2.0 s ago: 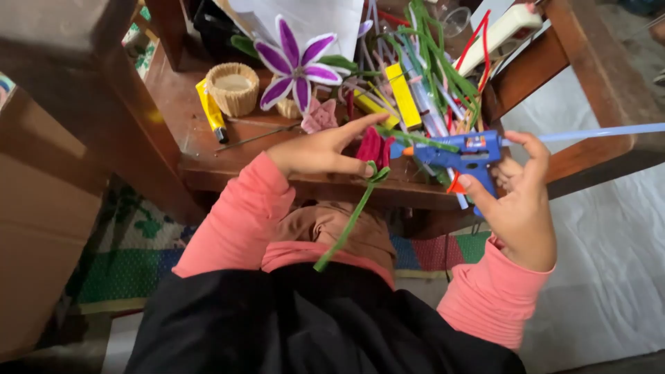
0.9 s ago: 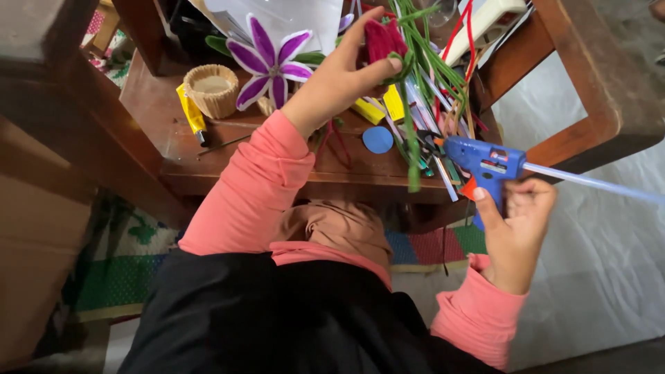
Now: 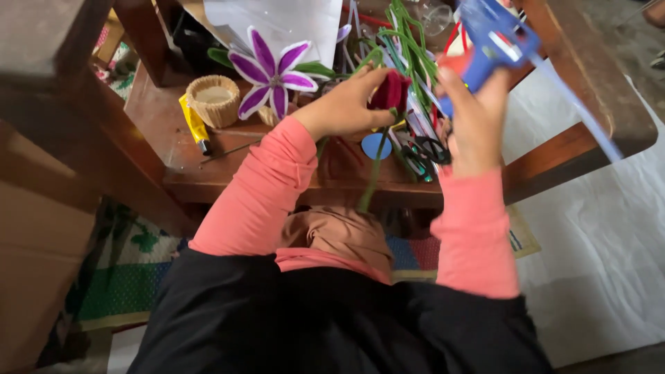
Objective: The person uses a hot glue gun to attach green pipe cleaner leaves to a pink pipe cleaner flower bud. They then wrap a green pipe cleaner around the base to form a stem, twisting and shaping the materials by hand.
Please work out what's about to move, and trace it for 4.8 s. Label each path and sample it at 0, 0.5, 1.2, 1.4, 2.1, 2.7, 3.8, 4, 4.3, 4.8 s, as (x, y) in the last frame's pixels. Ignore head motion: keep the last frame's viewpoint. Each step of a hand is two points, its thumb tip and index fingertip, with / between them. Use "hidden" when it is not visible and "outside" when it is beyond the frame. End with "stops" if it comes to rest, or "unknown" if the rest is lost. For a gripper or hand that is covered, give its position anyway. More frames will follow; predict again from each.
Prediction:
blue hot glue gun: (492, 39) (426, 8) (420, 5) outside (496, 212) (428, 189) (438, 200) (439, 201) stops
dark pink flower bud with green leaves and stem: (390, 96) (384, 96) (352, 97) (330, 100) (303, 92) (322, 130) (345, 155) stops
left hand: (396, 119)/(400, 78) (389, 120)/(393, 83) (363, 120)/(367, 73) (342, 121)/(325, 67) (320, 105)/(288, 78) (329, 146)/(313, 100) (350, 174)/(343, 129) stops
right hand: (443, 70)/(467, 56) (397, 34)/(417, 2) (392, 19)/outside outside (466, 230)/(463, 209) (400, 207)/(398, 200) (407, 212)/(417, 208) (408, 213)/(418, 209) (414, 214)/(425, 211) (414, 210)/(428, 210)

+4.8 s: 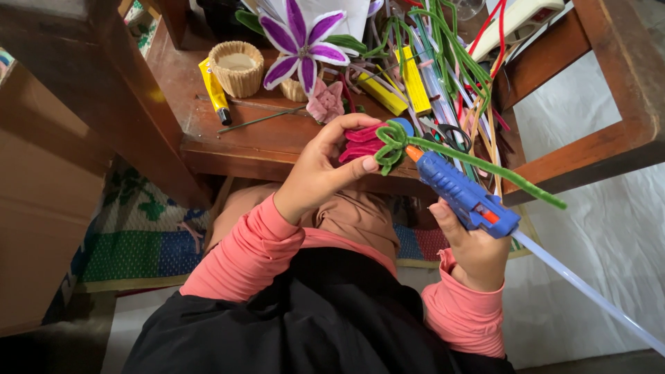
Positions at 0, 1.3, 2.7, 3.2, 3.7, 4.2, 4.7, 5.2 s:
blue hot glue gun: (465, 196) (461, 191) (406, 102) (406, 99) (412, 100) stops
dark pink flower bud with green leaves and stem: (374, 144) (370, 143) (336, 111) (338, 112) (340, 111) (340, 112) (336, 109) (329, 98)
folded dark pink pipe cleaner: (364, 137) (364, 137) (364, 137) (364, 137) (364, 137) (364, 137) (361, 139) (419, 126)
left hand: (379, 165)/(376, 119) (370, 154)/(372, 119) (329, 122)/(325, 89) (331, 124)/(328, 93) (335, 123)/(331, 91) (334, 122)/(331, 91) (330, 119)/(324, 89) (312, 103)/(313, 84)
right hand: (434, 206)/(447, 206) (435, 200)/(452, 199) (393, 121)/(410, 118) (399, 121)/(410, 120) (406, 121)/(412, 124) (399, 121)/(418, 117) (348, 131)/(363, 104) (427, 151)/(421, 136)

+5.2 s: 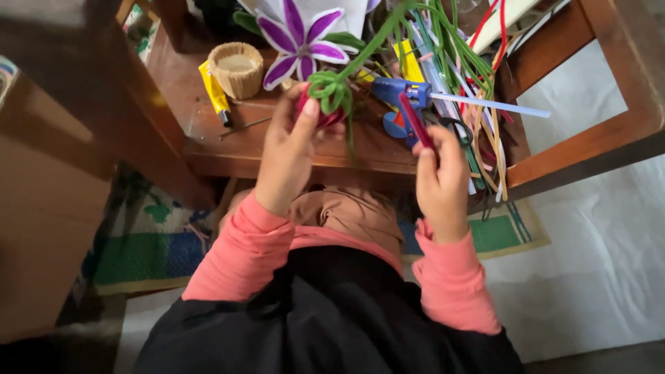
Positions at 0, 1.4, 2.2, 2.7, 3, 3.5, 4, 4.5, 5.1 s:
dark pink flower bud with green leaves and stem: (326, 99) (370, 145) (378, 161) (382, 170) (385, 170) (388, 174) (386, 173) (387, 165) (380, 164)
folded dark pink pipe cleaner: (418, 125) (453, 172) (460, 183) (442, 185) (435, 185) (434, 189) (431, 187) (437, 177) (431, 170)
left hand: (309, 104)/(310, 85) (370, 151)/(371, 121) (382, 170)/(388, 138) (389, 188)/(395, 147) (395, 188)/(399, 149) (397, 191)/(405, 155) (397, 191)/(405, 153) (399, 181)/(400, 147) (396, 176)/(397, 146)
right hand: (428, 149)/(421, 134) (434, 169)/(435, 165) (443, 179)/(448, 178) (435, 185)/(437, 177) (432, 185)/(440, 188) (439, 188)/(441, 197) (428, 188)/(434, 189) (436, 175)/(442, 176) (436, 177)/(437, 171)

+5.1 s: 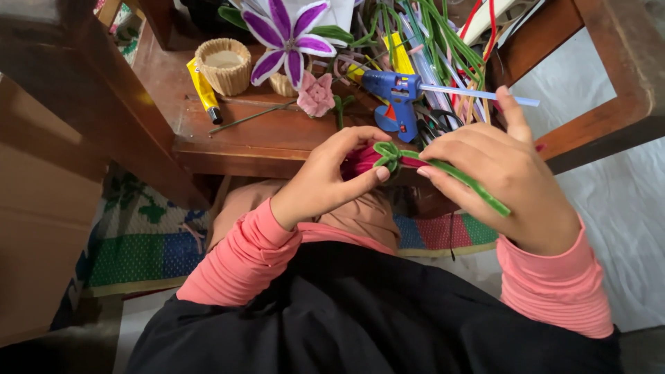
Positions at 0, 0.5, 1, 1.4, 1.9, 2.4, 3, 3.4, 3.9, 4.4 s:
dark pink flower bud with green leaves and stem: (371, 159) (365, 148) (365, 153) (382, 165) (389, 174) (389, 179) (391, 180) (391, 179) (389, 186) (389, 186)
folded dark pink pipe cleaner: (416, 163) (424, 161) (426, 189) (397, 205) (411, 227) hidden hidden hidden (458, 248) (467, 248)
left hand: (386, 171)/(387, 141) (380, 156)/(376, 127) (377, 165)/(381, 134) (389, 182)/(408, 155) (391, 194)/(410, 163) (393, 203)/(412, 169) (389, 200)/(415, 171) (396, 200)/(414, 164) (388, 197)/(416, 172) (393, 200)/(413, 173)
right hand: (425, 170)/(427, 165) (438, 165)/(442, 152) (505, 218)/(451, 175) (422, 170)/(406, 161) (404, 202)/(397, 202) (419, 198)/(408, 195) (421, 199)/(412, 199) (418, 190)/(410, 194) (413, 198)/(406, 196) (416, 200)/(410, 197)

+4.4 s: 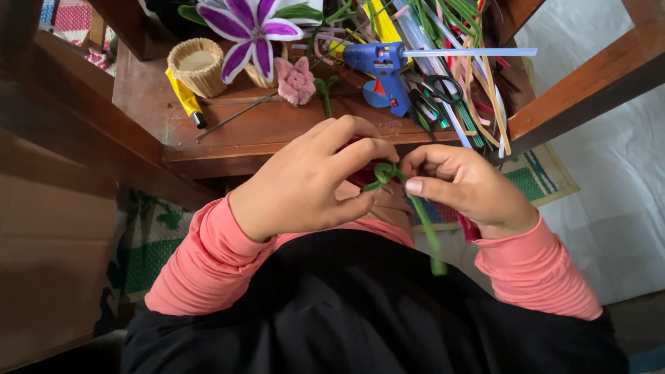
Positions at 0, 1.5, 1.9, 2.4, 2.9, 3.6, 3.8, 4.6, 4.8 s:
dark pink flower bud with green leaves and stem: (372, 172) (363, 126) (364, 137) (367, 139) (356, 136) (318, 141) (320, 137) (311, 125) (312, 126)
folded dark pink pipe cleaner: (467, 226) hidden (425, 180) (428, 203) (430, 224) (390, 191) (371, 172) stops
left hand: (374, 187)/(390, 157) (387, 151)/(379, 113) (388, 162)/(380, 125) (391, 162)/(384, 127) (371, 158)/(375, 123) (327, 169)/(329, 127) (331, 162)/(331, 121) (325, 146)/(321, 108) (326, 147)/(322, 110)
right hand: (406, 182)/(400, 179) (388, 158)/(391, 147) (388, 159)/(396, 154) (396, 155)/(404, 155) (402, 171)/(388, 150) (471, 110)/(462, 120) (473, 41)/(466, 42) outside outside

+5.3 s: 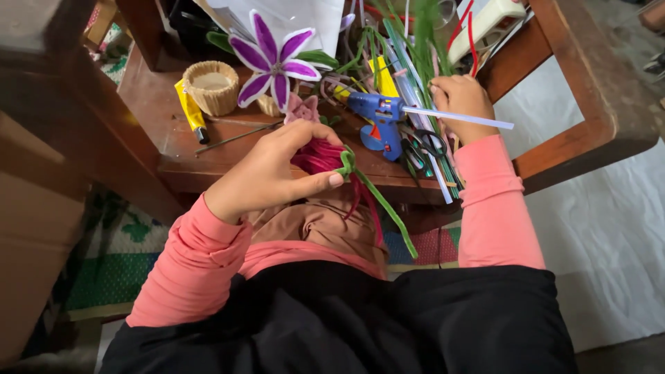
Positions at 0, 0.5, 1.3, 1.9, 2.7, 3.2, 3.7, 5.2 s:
dark pink flower bud with green leaves and stem: (326, 158) (334, 152) (349, 136) (421, 7) (419, 5) (434, 21) (444, 167) (364, 212)
folded dark pink pipe cleaner: (365, 203) (368, 201) (370, 192) (445, 85) (442, 74) (439, 93) (442, 226) hidden
long green pipe cleaner: hidden hidden (443, 21) (468, 97) (526, 135) (521, 160) (516, 185) (453, 232)
bunch of green pipe cleaners: (428, 44) (411, 51) (411, 51) (402, 57) (399, 56) (464, 74) stops
left hand: (340, 180)/(339, 140) (346, 171)/(343, 139) (365, 157)/(366, 126) outside outside (452, 31)/(440, 31) (448, 197)/(474, 154) (378, 236)/(391, 192)
right hand: (434, 89)/(432, 85) (457, 58)/(453, 42) (474, 42)/(469, 46) (488, 116)/(483, 110) (578, 179)/(575, 176) unknown

